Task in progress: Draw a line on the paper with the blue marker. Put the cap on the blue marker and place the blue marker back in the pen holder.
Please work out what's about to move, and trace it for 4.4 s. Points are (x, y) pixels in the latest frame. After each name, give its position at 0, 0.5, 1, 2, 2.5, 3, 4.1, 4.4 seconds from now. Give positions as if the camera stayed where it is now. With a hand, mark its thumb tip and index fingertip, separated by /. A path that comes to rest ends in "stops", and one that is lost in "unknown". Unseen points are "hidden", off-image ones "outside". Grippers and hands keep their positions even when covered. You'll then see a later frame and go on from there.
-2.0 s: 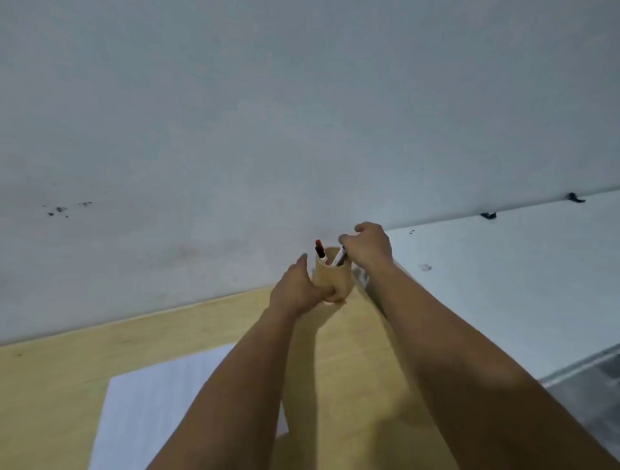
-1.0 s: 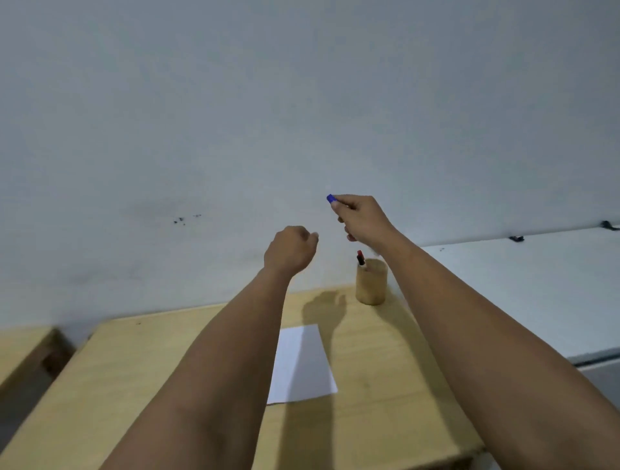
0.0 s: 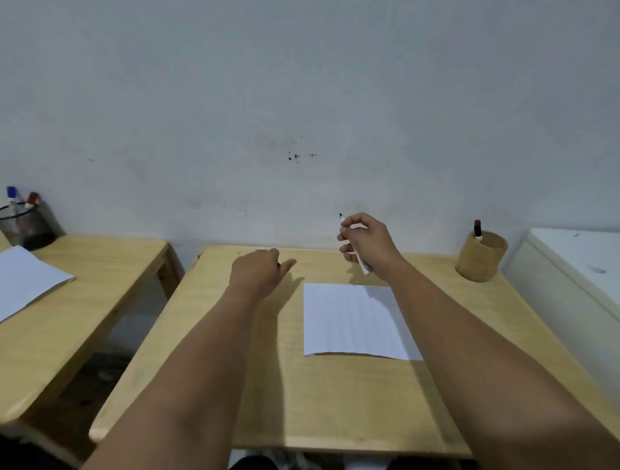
blue marker (white barrel): (356, 252) (367, 216) (332, 269) (325, 279) (344, 266) (358, 259) (505, 228) (520, 216)
blue marker cap: hidden hidden (280, 285) (280, 285) (279, 283) (312, 242) (496, 206) (530, 187)
left hand: (291, 258)/(271, 268) (294, 279)/(271, 279) (311, 330)/(287, 296) (310, 334)/(274, 287) (283, 285)/(283, 281) (308, 235)/(311, 240) (454, 231)/(446, 205) (488, 251)/(458, 219)
right hand: (345, 232)/(345, 230) (344, 219)/(341, 225) (313, 262)/(316, 279) (312, 281)/(314, 294) (319, 252)/(326, 271) (349, 248)/(345, 244) (495, 229)/(490, 220) (513, 208)/(520, 199)

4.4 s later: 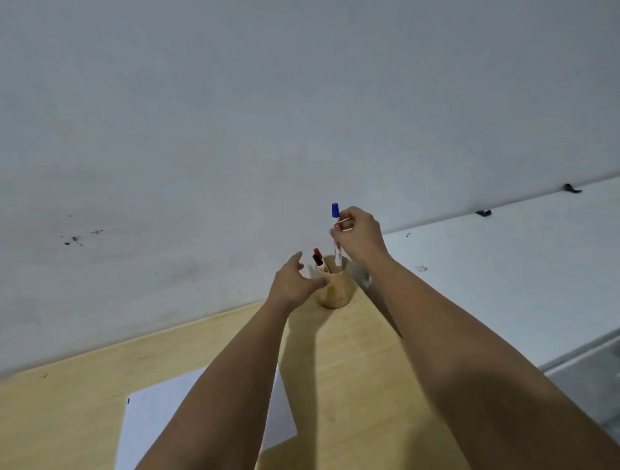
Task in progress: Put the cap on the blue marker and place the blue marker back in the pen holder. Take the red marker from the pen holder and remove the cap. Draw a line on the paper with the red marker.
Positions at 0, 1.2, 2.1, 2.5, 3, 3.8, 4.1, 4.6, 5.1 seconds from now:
blue marker (white barrel): (337, 240) (340, 268) stops
blue marker cap: (335, 210) (341, 260) stops
red marker (white barrel): hidden hidden (330, 225) (240, 286) (90, 338) (175, 320) (159, 346) (162, 372) (159, 376)
red marker cap: (317, 252) (321, 256) (331, 192) (193, 259) (142, 320) (64, 415) stops
left hand: (328, 280)/(299, 252) (341, 286)/(322, 265) (299, 274)/(299, 257) (172, 238)/(186, 278) outside (68, 419)/(65, 411) outside/(105, 424) outside/(104, 432) outside/(97, 427)
right hand: (334, 232)/(338, 221) (331, 265)/(320, 261) (327, 197)/(327, 195) (208, 274)/(199, 272) (93, 346)/(94, 339) (152, 308)/(148, 324) (124, 340)/(129, 360) (139, 380)/(146, 395) (137, 386)/(144, 399)

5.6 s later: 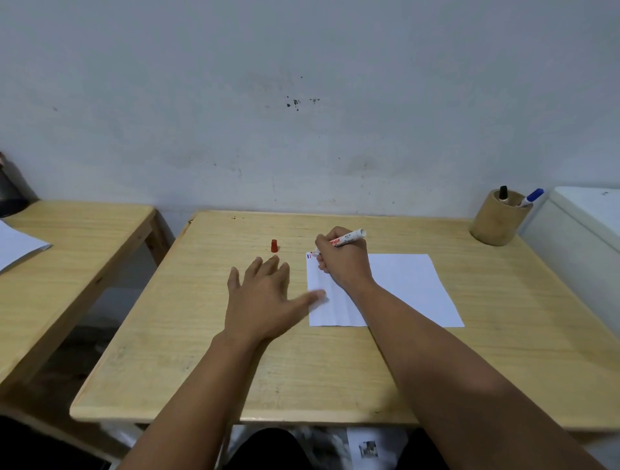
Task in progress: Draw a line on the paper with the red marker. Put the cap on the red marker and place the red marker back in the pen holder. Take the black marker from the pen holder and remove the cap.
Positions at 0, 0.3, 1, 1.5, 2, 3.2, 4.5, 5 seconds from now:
red marker (white barrel): (341, 240) (345, 236) (370, 213) (403, 216) (481, 189) hidden hidden hidden
red marker cap: (274, 246) (274, 246) (330, 194) (391, 190) (488, 164) hidden hidden (514, 196)
black marker (white barrel): (504, 202) (504, 202) hidden hidden hidden hidden (552, 183) (381, 212)
black marker cap: (503, 193) (503, 193) (503, 193) (503, 193) hidden hidden (535, 133) (338, 186)
left hand: (321, 288)/(292, 278) (280, 247)/(274, 233) (324, 185)/(328, 189) (384, 182)/(388, 189) (464, 173)/(472, 163) (527, 223)/(496, 204) (491, 132)/(461, 164) (334, 157)/(326, 200)
right hand: (319, 242)/(327, 255) (312, 225)/(325, 243) (370, 218)/(371, 208) (405, 219)/(399, 205) (484, 191)/(484, 176) (512, 186)/(505, 185) (535, 149)/(518, 149) (349, 193)/(343, 205)

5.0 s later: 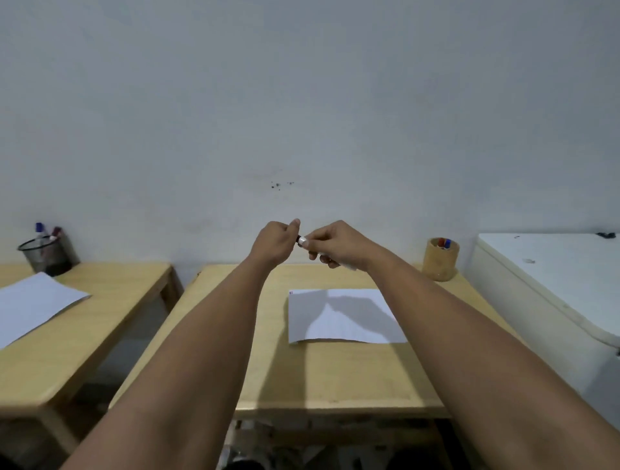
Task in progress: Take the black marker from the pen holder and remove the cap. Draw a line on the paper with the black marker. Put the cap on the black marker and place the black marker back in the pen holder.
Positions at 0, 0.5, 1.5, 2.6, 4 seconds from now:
black marker (white barrel): (327, 254) (328, 260) (315, 270) (310, 285) (341, 256)
black marker cap: (297, 238) (264, 285) (265, 290) (265, 290) (324, 237)
left hand: (296, 221)/(291, 248) (271, 279)/(258, 286) (295, 324)/(257, 291) (297, 328)/(262, 295) (318, 230)/(324, 231)
right hand: (304, 242)/(303, 251) (326, 253)/(313, 247) (296, 263)/(296, 274) (296, 287)/(299, 297) (340, 256)/(340, 251)

